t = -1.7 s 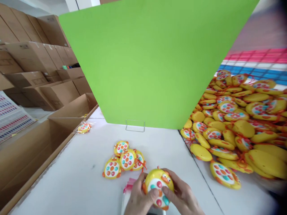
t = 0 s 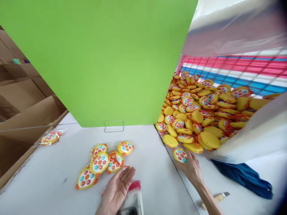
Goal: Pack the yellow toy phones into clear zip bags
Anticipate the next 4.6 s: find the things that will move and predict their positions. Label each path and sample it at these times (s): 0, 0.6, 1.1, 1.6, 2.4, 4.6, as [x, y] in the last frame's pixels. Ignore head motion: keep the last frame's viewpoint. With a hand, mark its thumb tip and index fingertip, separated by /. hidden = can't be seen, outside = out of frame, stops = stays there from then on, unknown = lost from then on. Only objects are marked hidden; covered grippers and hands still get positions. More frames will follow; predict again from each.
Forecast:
yellow duck toy phone: [180, 156] [143, 190] outside outside [107, 139] [107, 139]
yellow duck toy phone: [170, 141] [170, 141] [170, 141] [170, 141] [168, 140] [137, 186]
left hand: [126, 168]/[128, 166] [147, 197]/[142, 174] outside/[138, 194] [136, 214]/[139, 194] [114, 160]/[117, 156] [128, 183]/[133, 174]
right hand: [176, 159]/[182, 149] [151, 187]/[151, 168] outside/[147, 193] [151, 214]/[144, 192] [169, 146]/[167, 139] [143, 179]/[139, 176]

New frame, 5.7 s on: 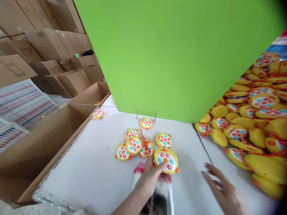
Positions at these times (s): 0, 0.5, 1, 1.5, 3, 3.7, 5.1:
yellow duck toy phone: [166, 161] [147, 132] stops
yellow duck toy phone: [238, 158] [238, 158] [215, 164] [177, 176] [179, 187] [176, 178] [173, 173]
left hand: [166, 162]/[162, 156] [162, 164]/[161, 163] [172, 176]/[171, 177] [173, 171]/[170, 161] [177, 194]/[171, 170] [177, 183]/[170, 165] [169, 169]/[164, 163]

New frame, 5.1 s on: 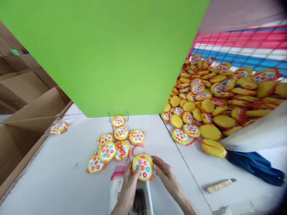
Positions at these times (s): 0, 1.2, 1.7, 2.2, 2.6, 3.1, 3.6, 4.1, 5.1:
yellow duck toy phone: [143, 167] [138, 156] stops
yellow duck toy phone: [180, 136] [148, 163] [146, 173] [146, 179] [148, 175] [130, 145] [126, 138] stops
yellow duck toy phone: [176, 121] [176, 121] [176, 121] [176, 121] [176, 121] [176, 121] [174, 123] [146, 156] [138, 164]
left hand: [140, 163]/[138, 159] [150, 169]/[147, 159] [145, 175]/[141, 161] [142, 173]/[137, 162] [145, 176]/[141, 161] [130, 150]/[129, 146] unknown
right hand: [153, 163]/[151, 157] [153, 171]/[152, 171] [158, 168]/[154, 164] [152, 174]/[150, 169] [152, 171]/[148, 163] [173, 135]/[175, 130] [175, 123]/[175, 119] [153, 156]/[150, 147] [148, 173]/[145, 156]

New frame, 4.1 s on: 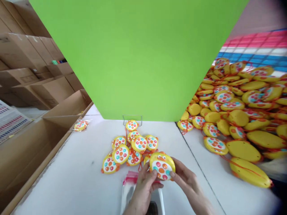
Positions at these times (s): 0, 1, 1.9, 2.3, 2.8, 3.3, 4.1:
yellow duck toy phone: [162, 166] [153, 174] [159, 194] [159, 189] [158, 199] [152, 197] [137, 182]
left hand: [157, 169]/[155, 160] [147, 168]/[157, 175] [155, 179]/[156, 191] [153, 179]/[156, 176] [166, 212]/[151, 176] [157, 213]/[146, 175] [131, 177]/[131, 165]
right hand: [170, 168]/[166, 157] [164, 186]/[161, 166] [160, 200]/[154, 190] [164, 195]/[162, 177] [163, 196]/[160, 183] [158, 191]/[154, 180] [146, 178]/[148, 168]

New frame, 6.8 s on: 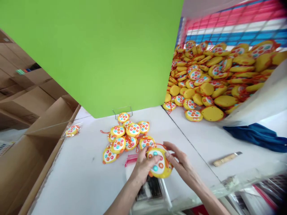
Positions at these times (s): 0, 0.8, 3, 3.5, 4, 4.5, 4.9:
yellow duck toy phone: [159, 162] [182, 155] [168, 130] stops
yellow duck toy phone: [194, 115] [194, 115] [186, 123] [173, 147] [177, 154] [179, 146] [174, 150]
left hand: [161, 155]/[155, 147] [180, 154]/[173, 147] [170, 140]/[173, 143] [175, 143]/[170, 139] [178, 145]/[174, 145] [170, 143]/[166, 145] [176, 147]/[170, 143]
right hand: [167, 151]/[163, 145] [186, 155]/[180, 144] [189, 120]/[187, 121] [188, 140]/[185, 133] [185, 147]/[179, 145] [187, 141]/[181, 140] [182, 146]/[176, 141]

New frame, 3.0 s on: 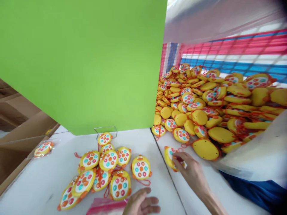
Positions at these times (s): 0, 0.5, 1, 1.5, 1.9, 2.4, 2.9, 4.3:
yellow duck toy phone: [172, 158] [147, 201] outside [156, 200] [146, 208] [145, 214] hidden [147, 200]
left hand: [145, 187]/[151, 189] [146, 201]/[145, 187] [148, 208]/[147, 201] [139, 200]/[136, 199] [146, 210]/[143, 195] outside/[141, 192] unknown
right hand: [174, 157]/[172, 157] [167, 194]/[165, 179] [157, 212]/[153, 202] [163, 199]/[159, 190] [154, 211]/[152, 193] [154, 212]/[149, 204] [155, 189]/[155, 177] [152, 201]/[150, 182]

